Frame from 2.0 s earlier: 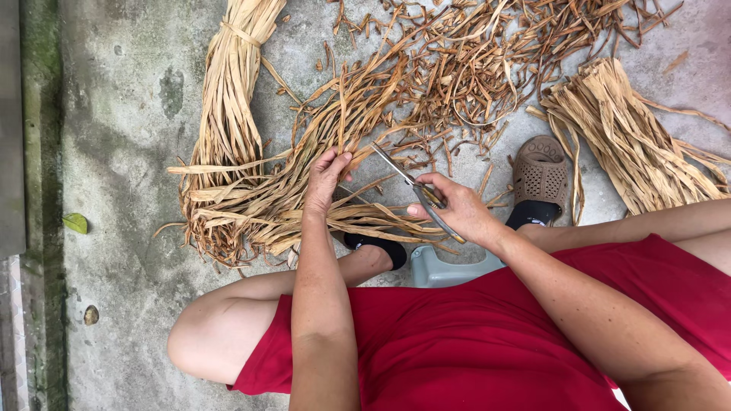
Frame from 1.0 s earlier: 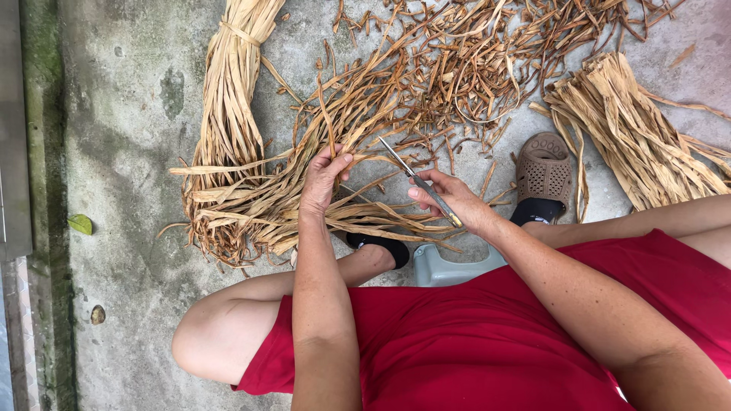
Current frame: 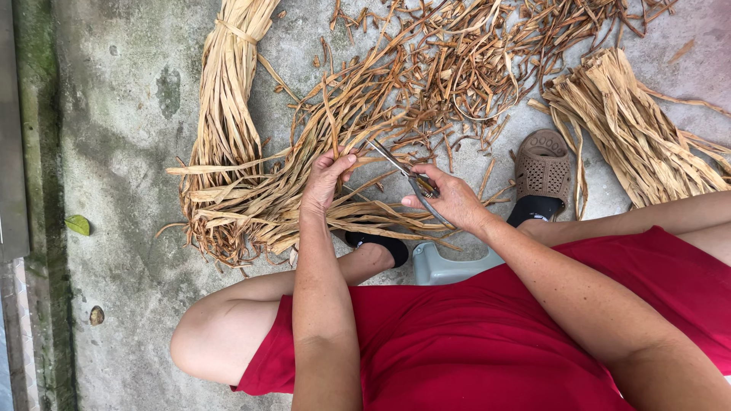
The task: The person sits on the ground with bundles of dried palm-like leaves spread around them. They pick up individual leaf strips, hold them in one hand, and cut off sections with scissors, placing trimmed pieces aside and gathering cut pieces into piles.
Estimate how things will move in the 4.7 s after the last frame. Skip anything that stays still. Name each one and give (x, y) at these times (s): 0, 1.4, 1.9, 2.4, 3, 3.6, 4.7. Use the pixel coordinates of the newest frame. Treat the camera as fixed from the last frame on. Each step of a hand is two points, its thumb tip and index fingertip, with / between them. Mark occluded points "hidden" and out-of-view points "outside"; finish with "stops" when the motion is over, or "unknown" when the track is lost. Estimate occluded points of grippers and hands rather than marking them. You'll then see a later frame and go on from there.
metal scissors: (411, 177) (416, 170) (423, 166) (443, 174) (439, 165) (411, 198) (441, 158)
left hand: (354, 156)/(356, 150) (359, 153)/(360, 154) (360, 151)/(361, 151) (336, 143)/(339, 144) (349, 157)/(354, 153) (312, 152)/(321, 153) (360, 182)/(367, 182)
right hand: (403, 202)/(413, 168) (408, 191)/(417, 164) (413, 184)/(417, 163) (431, 170)/(434, 179) (434, 164)/(435, 176) (400, 220)/(415, 189) (437, 151)/(429, 163)

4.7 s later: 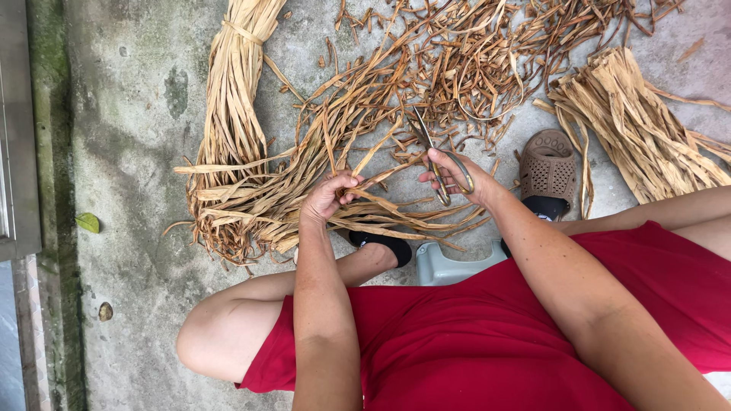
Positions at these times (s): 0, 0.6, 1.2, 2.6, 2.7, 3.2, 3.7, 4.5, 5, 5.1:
metal scissors: (435, 156) (443, 130) (474, 111) (385, 177) (388, 190) (369, 152) (388, 160) (428, 191) (382, 209) (383, 203)
untied bunch of long dried leaf strips: (299, 194) (296, 194) (295, 193) (275, 190) (275, 190) (262, 132) (275, 171) (279, 234) (265, 242) (264, 241)
left hand: (355, 179)/(362, 179) (345, 181)/(352, 181) (352, 176)/(359, 179) (372, 184)/(368, 165) (349, 142)/(340, 128) (310, 101)/(292, 87) (331, 148)/(324, 140) (332, 177)/(340, 172) (313, 182)/(323, 177) (319, 186)/(330, 181)
right hand: (431, 149)/(424, 161) (423, 139)/(439, 116) (454, 116)/(461, 111) (388, 193)/(389, 177) (389, 204)/(389, 194) (367, 163)/(369, 154) (390, 169)/(390, 158) (411, 193)/(421, 172) (379, 218)/(374, 210) (381, 212)/(375, 207)

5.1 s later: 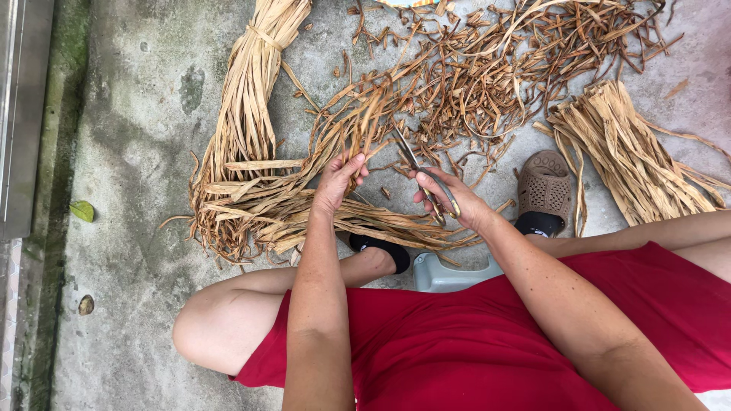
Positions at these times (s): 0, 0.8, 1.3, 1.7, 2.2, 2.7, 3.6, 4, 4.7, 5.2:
metal scissors: (420, 171) (414, 165) (424, 160) (450, 145) (465, 140) (452, 148) (398, 122) (388, 70) (414, 86) (414, 132)
untied bunch of long dried leaf strips: (306, 201) (318, 191) (325, 184) (323, 184) (329, 185) (324, 183) (309, 177) (309, 177) (320, 52) (298, 147)
left hand: (363, 153)/(371, 151) (372, 139)/(383, 151) (381, 135)/(387, 145) (380, 144)/(390, 142) (393, 153)/(399, 152) (402, 169)/(407, 167) (342, 52)/(327, 36) outside outside (351, 87)/(355, 83)
right hand: (420, 177)/(410, 178) (407, 192)/(418, 157) (417, 181)/(424, 153) (440, 153)/(438, 145) (452, 147)/(451, 145) (442, 159)/(446, 156) (403, 133)/(401, 118) (393, 78)/(391, 70) (418, 95)/(416, 85) (399, 143)/(407, 124)

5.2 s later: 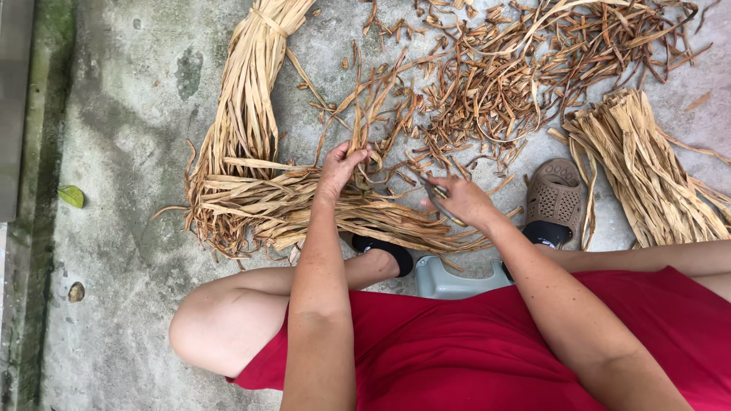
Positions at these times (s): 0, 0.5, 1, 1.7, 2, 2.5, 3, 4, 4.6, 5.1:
metal scissors: (435, 192) (437, 221) (436, 245) (423, 234) (440, 205) (454, 204) (496, 186) (454, 206) (466, 201) (468, 197)
untied bunch of long dried leaf strips: (308, 205) (321, 242) (322, 248) (326, 239) (324, 234) (324, 235) (330, 236) (332, 231) (341, 230) (345, 228)
left hand: (371, 143)/(374, 136) (381, 183)/(383, 181) (377, 189)/(379, 187) (373, 175)/(376, 169) (373, 169)/(376, 160) (379, 179)/(383, 171) (387, 181)/(392, 176) (394, 179)/(397, 173) (416, 190)/(419, 183) (426, 205)/(425, 202)
right hand: (420, 205)/(428, 180) (430, 248)/(441, 212) (434, 279)/(439, 236) (410, 246)/(411, 230) (427, 220)/(436, 196) (438, 215)/(441, 198) (477, 190)/(477, 180) (456, 212)/(437, 215) (457, 205)/(453, 208) (463, 207)/(453, 205)

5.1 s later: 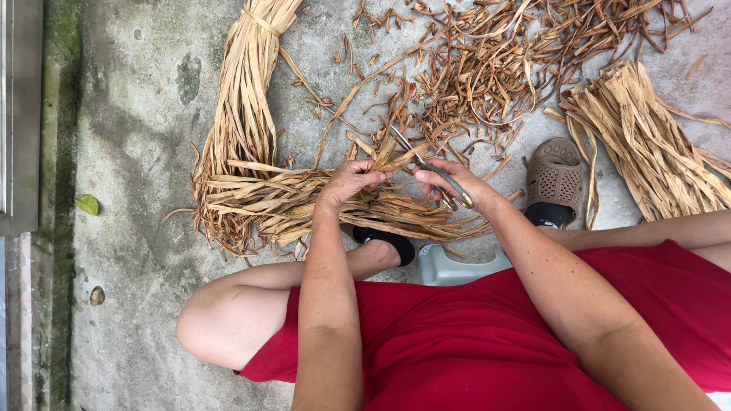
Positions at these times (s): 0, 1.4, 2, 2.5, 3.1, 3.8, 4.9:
metal scissors: (424, 164) (436, 160) (439, 132) (416, 139) (412, 125) (400, 96) (415, 150)
untied bunch of long dried leaf strips: (314, 202) (318, 196) (309, 185) (307, 183) (315, 180) (303, 128) (310, 179)
left hand: (387, 176)/(387, 174) (387, 179)/(391, 173) (363, 150)/(369, 143) (355, 142)/(362, 132) (389, 181)/(393, 169) (350, 70)/(311, 66) (367, 127)/(367, 124)
right hand: (417, 173)/(413, 174) (424, 160)/(427, 168) (424, 131)/(423, 131) (399, 154)/(407, 127) (406, 135)/(412, 110) (396, 98)/(394, 89) (403, 154)/(407, 142)

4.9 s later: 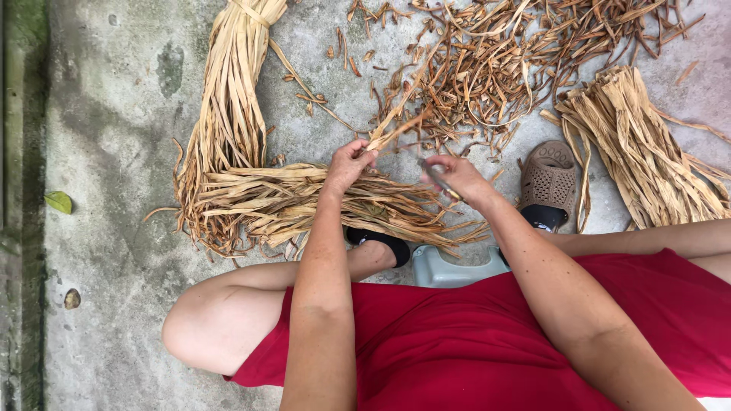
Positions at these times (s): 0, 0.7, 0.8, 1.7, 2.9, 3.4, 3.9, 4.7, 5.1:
metal scissors: (432, 174) (438, 191) (437, 191) (471, 149) (518, 108) hidden hidden (691, 72) (610, 14)
untied bunch of long dried leaf strips: (318, 202) (317, 224) (316, 226) (318, 212) (313, 209) (301, 154) (143, 117) (301, 82) (301, 82)
left hand: (381, 148)/(380, 145) (366, 168)/(371, 166) (369, 174)/(373, 174) (379, 186)/(384, 183) (353, 217)/(355, 184) (314, 159)/(313, 155) outside/(1, 118) (325, 160)/(318, 152) (307, 127)/(301, 120)
right hand: (419, 179)/(421, 164) (429, 201)/(431, 190) (427, 201)/(427, 190) (461, 142)/(458, 150) (515, 123)/(505, 112) (647, 96)/(634, 99) (688, 108)/(674, 116) (692, 55)/(671, 72) outside

